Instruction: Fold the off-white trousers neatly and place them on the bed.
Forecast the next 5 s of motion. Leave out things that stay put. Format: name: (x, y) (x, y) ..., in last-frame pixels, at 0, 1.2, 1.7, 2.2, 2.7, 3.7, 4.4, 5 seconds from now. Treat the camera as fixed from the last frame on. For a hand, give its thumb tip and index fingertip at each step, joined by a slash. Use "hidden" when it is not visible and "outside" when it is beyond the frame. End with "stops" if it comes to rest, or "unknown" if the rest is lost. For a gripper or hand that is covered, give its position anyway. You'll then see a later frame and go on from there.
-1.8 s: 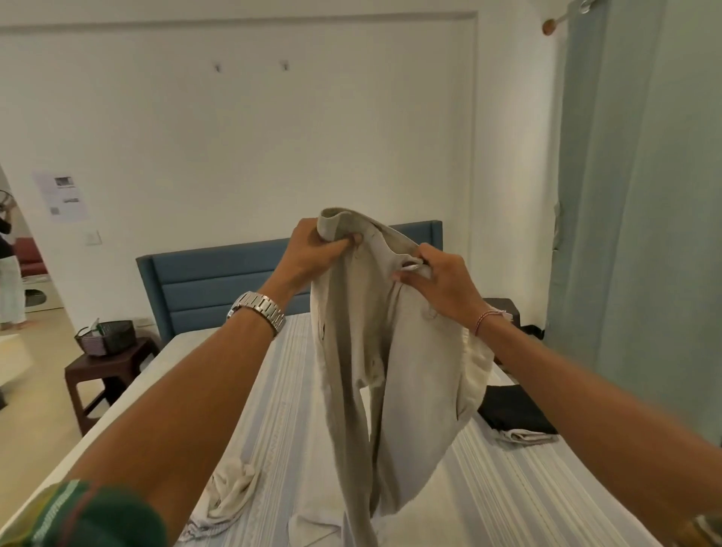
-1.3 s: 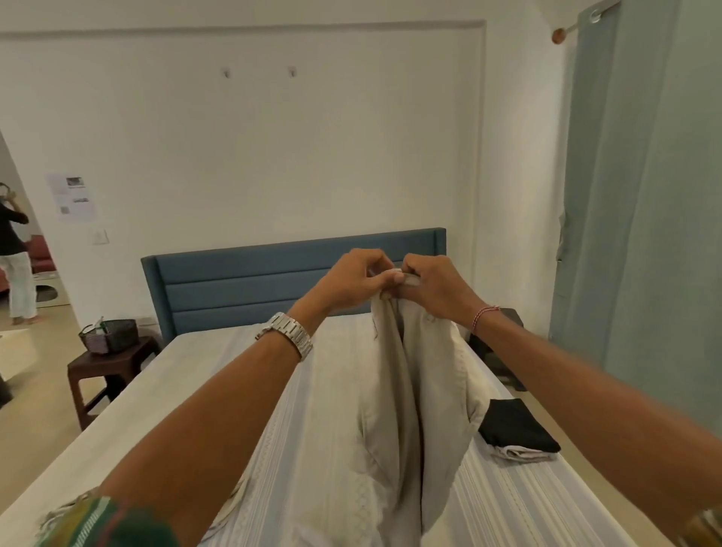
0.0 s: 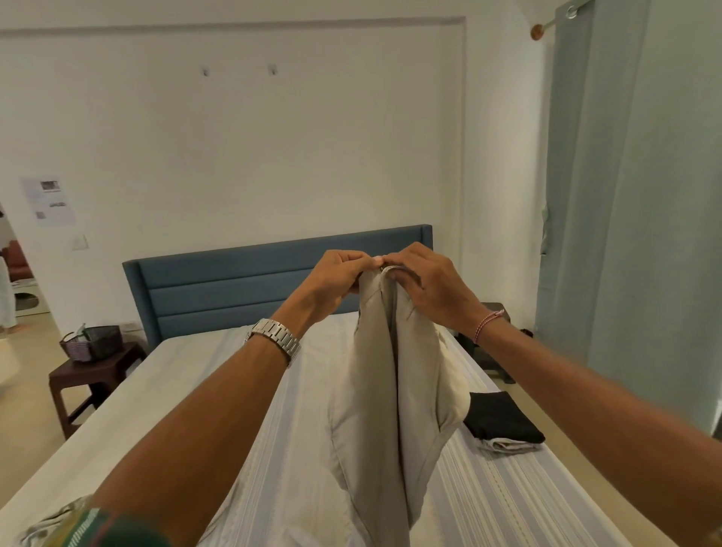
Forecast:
off-white trousers: (393, 406) (384, 404) (381, 408) (379, 413) (378, 410) (357, 371) stops
left hand: (377, 257)/(382, 276) (371, 271)/(375, 282) (371, 278)/(373, 284) (376, 296)/(372, 285) (367, 297)/(361, 286) (279, 270)/(282, 262) (280, 249)/(264, 239) (280, 242)/(278, 243)
right hand: (393, 271)/(387, 259) (382, 266)/(379, 277) (379, 267)/(382, 290) (381, 278)/(377, 276) (402, 325)/(414, 318) (453, 246)/(467, 254) (449, 239)/(469, 238) (458, 274)/(438, 258)

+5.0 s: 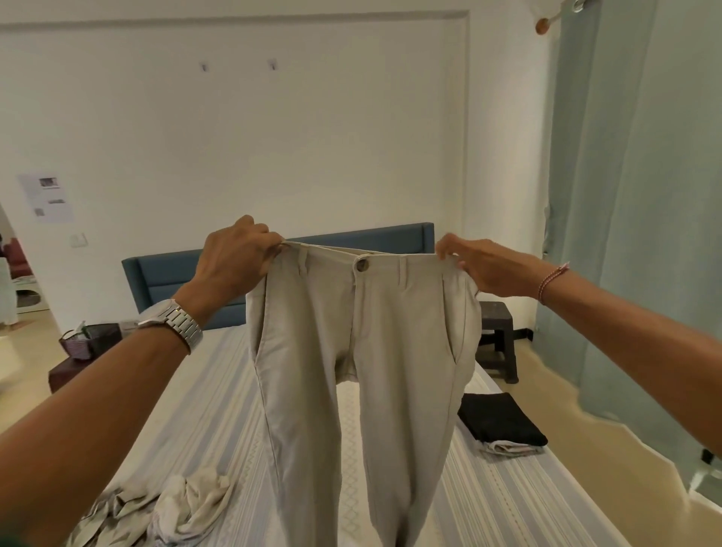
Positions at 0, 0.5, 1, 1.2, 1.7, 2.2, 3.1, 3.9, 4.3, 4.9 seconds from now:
off-white trousers: (359, 374) (365, 369) (363, 379) (368, 378) (371, 392) (382, 386) (367, 414) (375, 432) (391, 430) (379, 425)
left hand: (276, 241)/(274, 242) (291, 233)/(282, 239) (297, 233)/(292, 239) (304, 235)/(297, 243) (335, 246)/(322, 257) (359, 242)/(357, 238) (365, 273)/(359, 274) (359, 300)/(352, 288) (361, 311)/(350, 302) (343, 283)/(335, 302)
right hand: (461, 275)/(441, 258) (419, 257)/(434, 255) (419, 299)/(367, 273) (402, 297)/(387, 275) (389, 265)/(394, 265) (377, 244)/(378, 246) (409, 280)/(420, 263) (425, 290)/(429, 298) (419, 279)/(428, 297) (404, 282)/(400, 287)

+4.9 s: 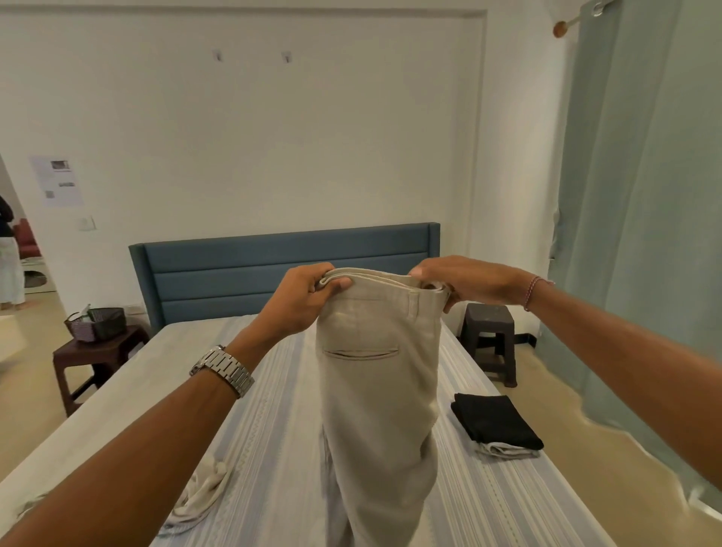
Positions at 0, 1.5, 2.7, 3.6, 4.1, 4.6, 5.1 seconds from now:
off-white trousers: (378, 417) (359, 386) (363, 359) (323, 382) (355, 372) (477, 383) (519, 411)
left hand: (348, 277)/(339, 295) (393, 244)/(347, 245) (313, 138)/(248, 142) (324, 170)/(254, 177) (283, 161)/(218, 179) (421, 167)/(366, 193) (361, 300)/(346, 330)
right hand: (409, 279)/(404, 283) (415, 326)/(397, 372) (435, 240)/(410, 242) (404, 308)/(379, 302) (422, 277)/(413, 265) (542, 275)/(528, 275) (481, 294)/(480, 296)

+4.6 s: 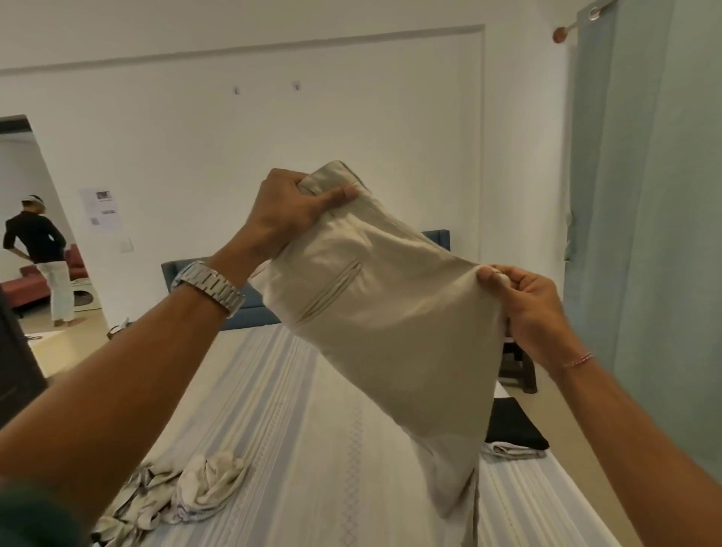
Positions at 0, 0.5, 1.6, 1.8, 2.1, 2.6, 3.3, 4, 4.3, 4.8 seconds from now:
off-white trousers: (423, 361) (471, 389) outside outside outside outside outside outside outside outside
left hand: (361, 187)/(325, 209) (333, 297)/(325, 324) outside outside outside outside outside outside outside outside
right hand: (480, 270)/(474, 271) (441, 290)/(444, 292) outside outside outside outside outside outside outside outside

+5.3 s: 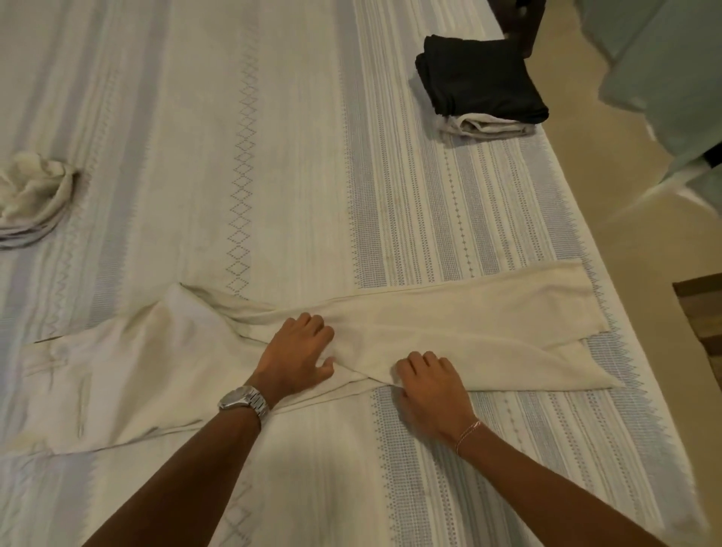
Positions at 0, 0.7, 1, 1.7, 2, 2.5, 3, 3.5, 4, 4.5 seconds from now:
off-white trousers: (333, 350) (308, 360) (307, 365) (318, 353) (318, 356) (329, 352) (327, 353) (324, 350) (347, 346) (299, 354)
left hand: (330, 363)/(321, 344) (300, 337)/(313, 334) (306, 324)/(312, 325) (399, 356)/(386, 340) (408, 359)/(397, 334) (388, 390)/(395, 370) (415, 368)/(399, 365) (405, 333)/(381, 292) (355, 344)/(328, 308) (275, 335)/(258, 304)
right hand: (402, 386)/(406, 378) (543, 347)/(542, 335) (617, 349)/(622, 346) (596, 284)/(607, 289) (580, 300)/(597, 291) (586, 301)/(602, 296) (606, 303)/(616, 302) (447, 334)/(443, 300) (420, 323)/(429, 286) (318, 318)/(338, 292)

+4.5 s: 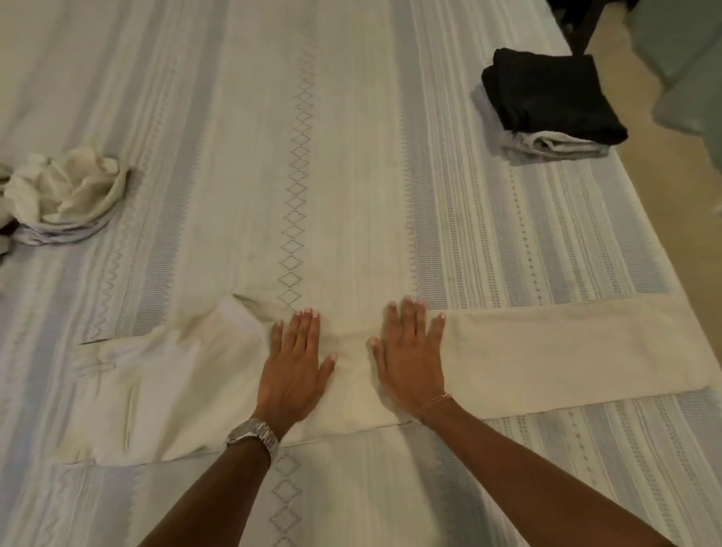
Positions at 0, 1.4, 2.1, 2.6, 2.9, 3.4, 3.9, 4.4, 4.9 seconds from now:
off-white trousers: (355, 374) (334, 373) (310, 379) (307, 377) (339, 372) (362, 370) (399, 375) (420, 376) (429, 372)
left hand: (331, 353)/(313, 318) (220, 313)/(209, 294) (197, 368)/(178, 325) (179, 351)/(163, 323) (250, 393)/(224, 346) (363, 377)/(337, 336) (436, 366)/(399, 329) (502, 355)/(456, 318) (523, 326)/(509, 313)
right hand: (377, 338)/(396, 311) (288, 332)/(293, 315) (214, 291)/(230, 296) (195, 331)/(196, 318) (256, 395)/(261, 354) (372, 383)/(380, 339) (485, 365)/(488, 326) (604, 339)/(606, 305) (646, 293)/(654, 300)

